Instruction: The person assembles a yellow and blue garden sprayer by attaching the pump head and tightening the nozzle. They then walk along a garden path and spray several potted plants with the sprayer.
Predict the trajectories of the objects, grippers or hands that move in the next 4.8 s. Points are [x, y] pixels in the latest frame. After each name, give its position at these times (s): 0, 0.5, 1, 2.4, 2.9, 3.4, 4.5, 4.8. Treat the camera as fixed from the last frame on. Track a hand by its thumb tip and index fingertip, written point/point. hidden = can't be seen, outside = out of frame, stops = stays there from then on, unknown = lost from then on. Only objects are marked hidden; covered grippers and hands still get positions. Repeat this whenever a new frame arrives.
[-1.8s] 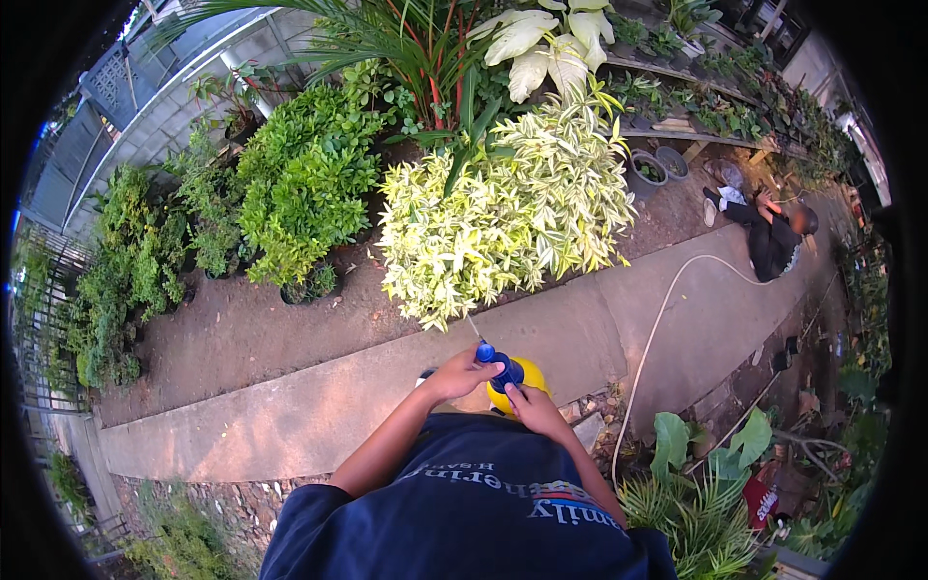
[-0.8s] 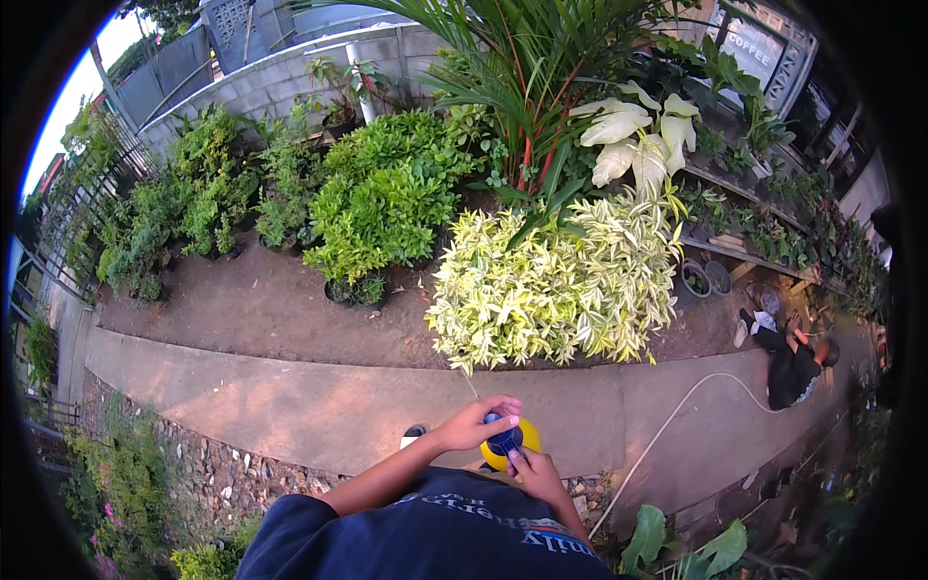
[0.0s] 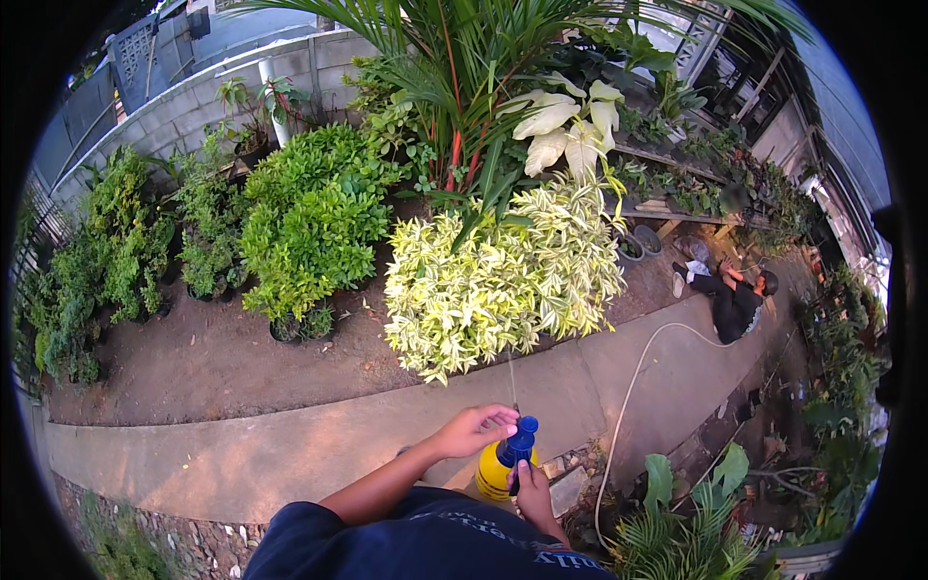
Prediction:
yellow and blue garden sprayer: [506, 460] [495, 478] [540, 462] [683, 338] [677, 307] [705, 306] [752, 321] [743, 288]
left hand: [513, 431]/[517, 417] [524, 462]/[531, 447] [568, 444]/[567, 441] [704, 327]/[697, 326] [688, 286]/[680, 284] [716, 310]/[704, 311] [761, 323]/[753, 329] [756, 297]/[749, 301]
right hand: [519, 464]/[508, 480] [501, 476]/[490, 489] [536, 475]/[526, 487] [686, 346]/[691, 355] [672, 312]/[674, 322] [694, 295]/[698, 303] [745, 308]/[747, 311] [740, 277]/[742, 282]

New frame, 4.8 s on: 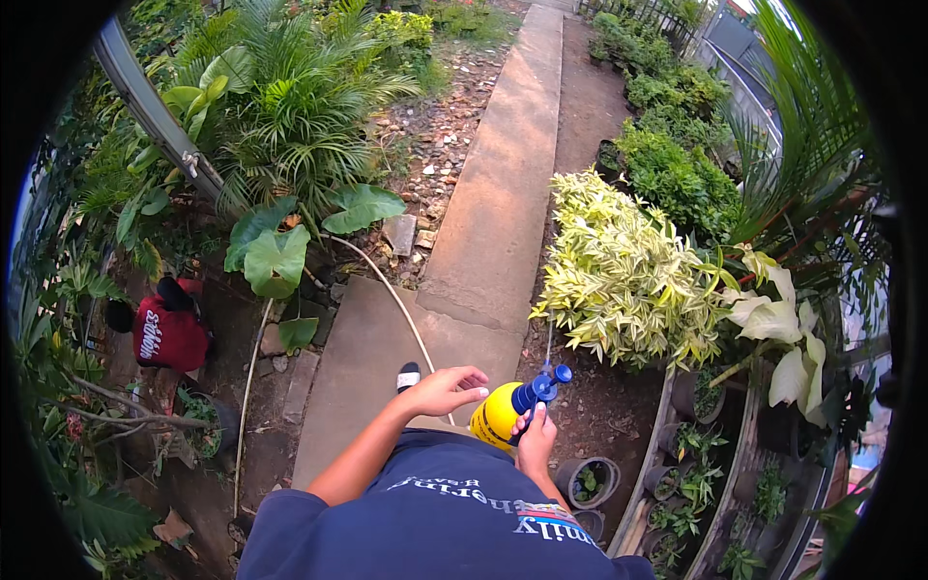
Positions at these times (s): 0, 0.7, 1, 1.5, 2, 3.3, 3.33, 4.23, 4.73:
yellow and blue garden sprayer: [515, 407] [571, 466] [570, 484] [551, 489] [545, 492] [538, 500] [536, 502] [534, 492] [532, 448]
left hand: [486, 396]/[485, 384] [589, 454]/[586, 426] [615, 482]/[590, 473] [617, 492]/[575, 487] [623, 487]/[582, 480] [629, 511]/[582, 501] [630, 513]/[583, 504] [608, 512]/[570, 498] [602, 506]/[560, 490]
right hand: [545, 401]/[527, 416] [568, 463]/[551, 477] [551, 481]/[542, 495] [524, 486]/[526, 475] [525, 484]/[530, 472] [527, 497]/[531, 487] [522, 499]/[523, 494] [529, 486]/[535, 469] [516, 484]/[518, 466]

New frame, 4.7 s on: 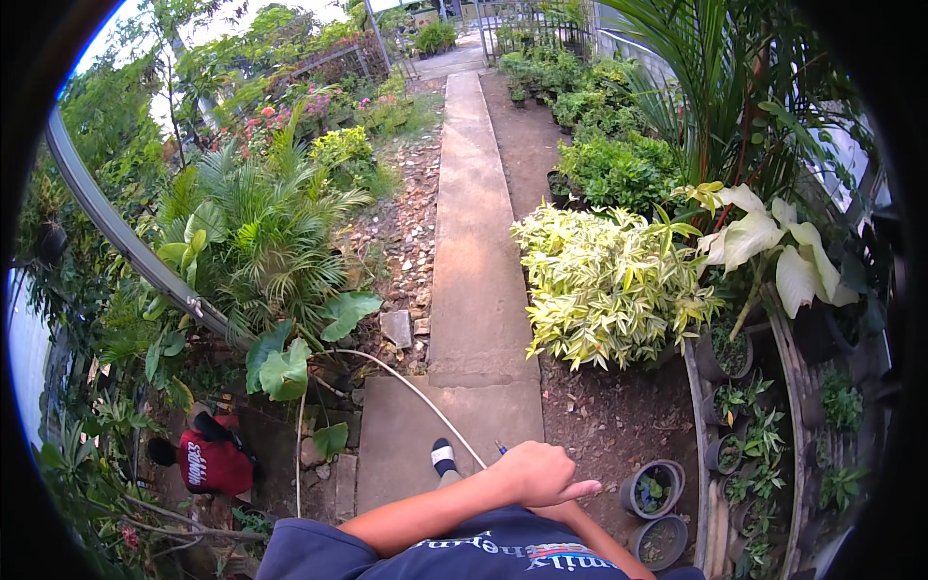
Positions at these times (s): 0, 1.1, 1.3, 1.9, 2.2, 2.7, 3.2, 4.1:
yellow and blue garden sprayer: [506, 454] [505, 449] [514, 442] [479, 453] [454, 403] [465, 392] [502, 426] [573, 449]
left hand: [586, 487]/[539, 484] [587, 464]/[540, 472] [586, 471]/[534, 481] [529, 420]/[497, 425] [456, 351]/[459, 353] [432, 391]/[441, 386] [517, 408]/[514, 402] [539, 450]/[535, 445]
right hand: [513, 497]/[514, 482] [516, 495]/[518, 476] [510, 490]/[512, 471] [472, 472]/[482, 467] [443, 427]/[446, 436] [473, 381]/[454, 403] [496, 413]/[485, 439] [571, 455]/[562, 472]

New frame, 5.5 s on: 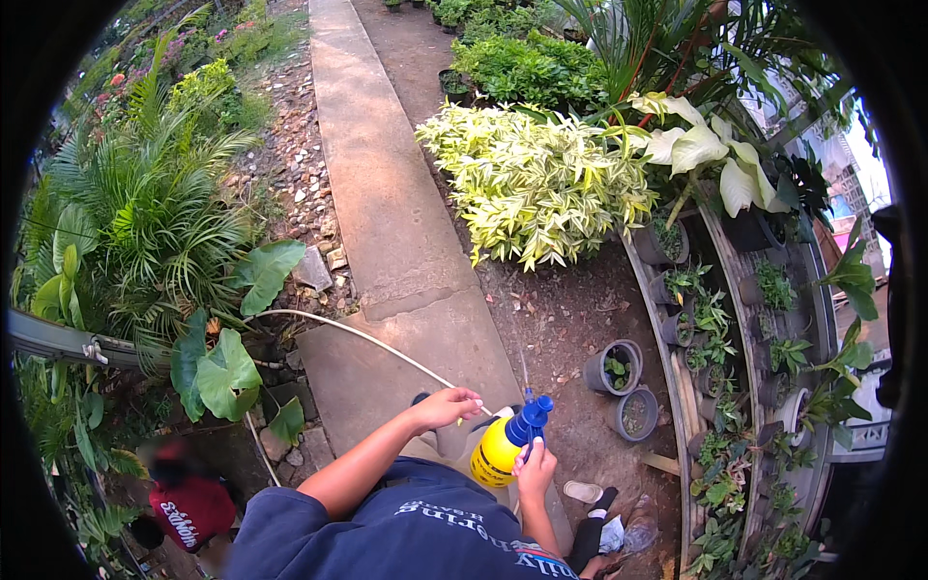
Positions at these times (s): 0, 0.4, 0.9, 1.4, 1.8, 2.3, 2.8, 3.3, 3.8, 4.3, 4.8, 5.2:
yellow and blue garden sprayer: [509, 441] [525, 448] [531, 460] [543, 451] [570, 443] [611, 436] [635, 405] [589, 342] [515, 266] [460, 195] [439, 147] [412, 91]
left hand: [482, 404]/[480, 402] [488, 403]/[489, 398] [493, 420]/[493, 417] [496, 411]/[495, 408] [510, 409]/[506, 406] [590, 393]/[578, 390] [603, 384]/[593, 380] [529, 336]/[525, 338] [387, 248]/[396, 252] [359, 206]/[370, 213] [328, 100]/[332, 109] [335, 73]/[338, 82]
right hand: [537, 439]/[521, 454] [544, 450]/[527, 465] [539, 474]/[522, 485] [547, 470]/[530, 483] [577, 457]/[556, 471] [607, 443]/[593, 457] [638, 409]/[628, 428] [606, 335]/[593, 356] [538, 256]/[525, 280] [478, 177]/[468, 197] [445, 129]/[439, 147] [419, 86]/[410, 99]

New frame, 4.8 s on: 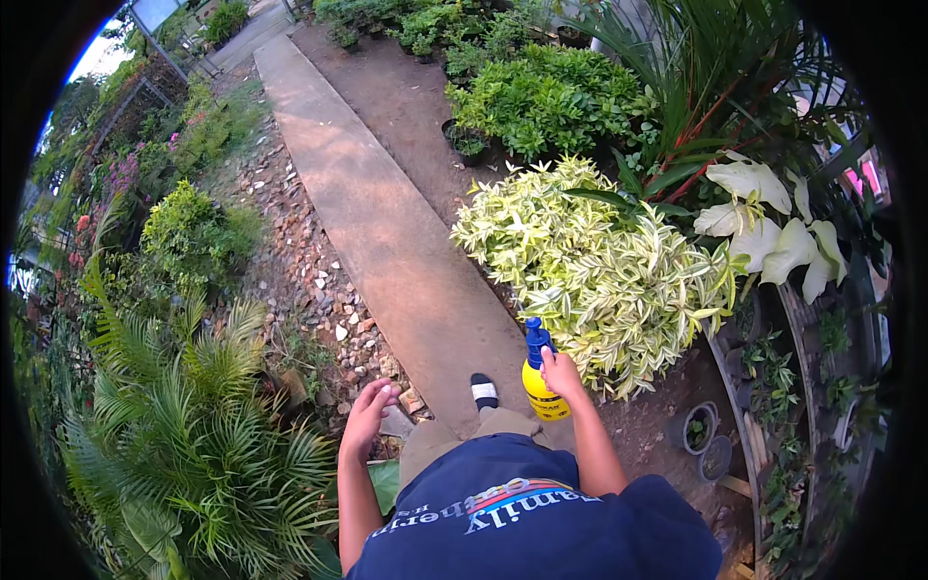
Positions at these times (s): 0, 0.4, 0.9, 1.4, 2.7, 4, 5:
yellow and blue garden sprayer: [544, 377] [487, 305] [419, 219] [450, 122] [430, 47] [351, 169] [350, 158]
left hand: [388, 390]/[392, 383] [361, 306]/[367, 304] [335, 221]/[345, 227] [371, 115]/[375, 126] [421, 37]/[444, 49] [338, 132]/[350, 143] [352, 114]/[363, 123]
right hand: [544, 348]/[542, 373] [495, 297]/[489, 322] [438, 206]/[429, 228] [465, 114]/[455, 132] [432, 52]/[422, 60] [349, 167]/[337, 179] [342, 158]/[333, 169]

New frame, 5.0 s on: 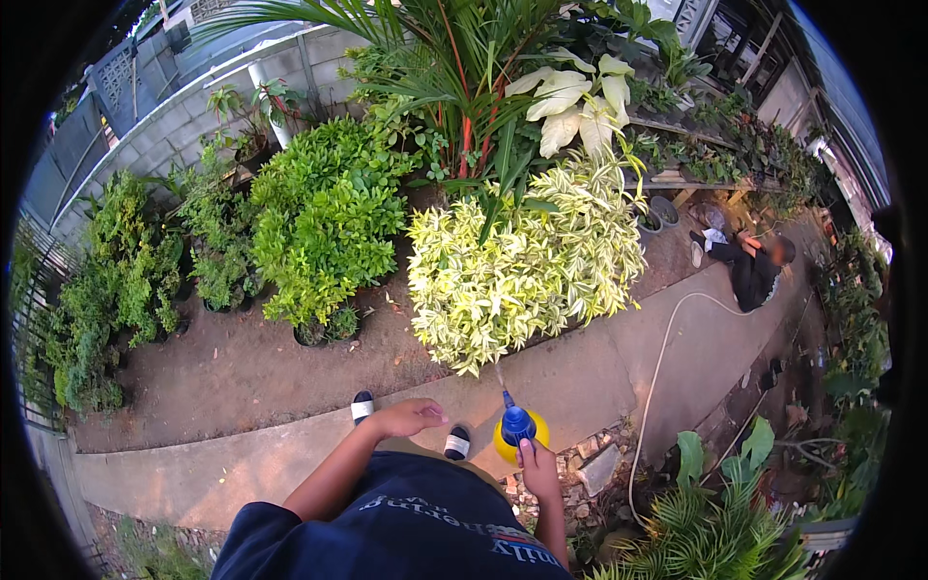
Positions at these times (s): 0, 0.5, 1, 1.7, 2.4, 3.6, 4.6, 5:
yellow and blue garden sprayer: [519, 431] [372, 352] [312, 295] [342, 359] [345, 356] [330, 359] [391, 530] [415, 564]
left hand: [447, 421]/[441, 414] [327, 362]/[337, 361] [289, 334]/[301, 337] [300, 343]/[310, 346] [291, 350]/[300, 353] [306, 365]/[317, 366] [339, 484]/[346, 478] [340, 522]/[347, 515]
right hand: [524, 439]/[521, 456] [398, 341]/[391, 357] [335, 292]/[328, 310] [364, 362]/[354, 379] [365, 358]/[357, 376] [339, 372]/[335, 389] [400, 531]/[392, 537] [415, 569]/[412, 571]

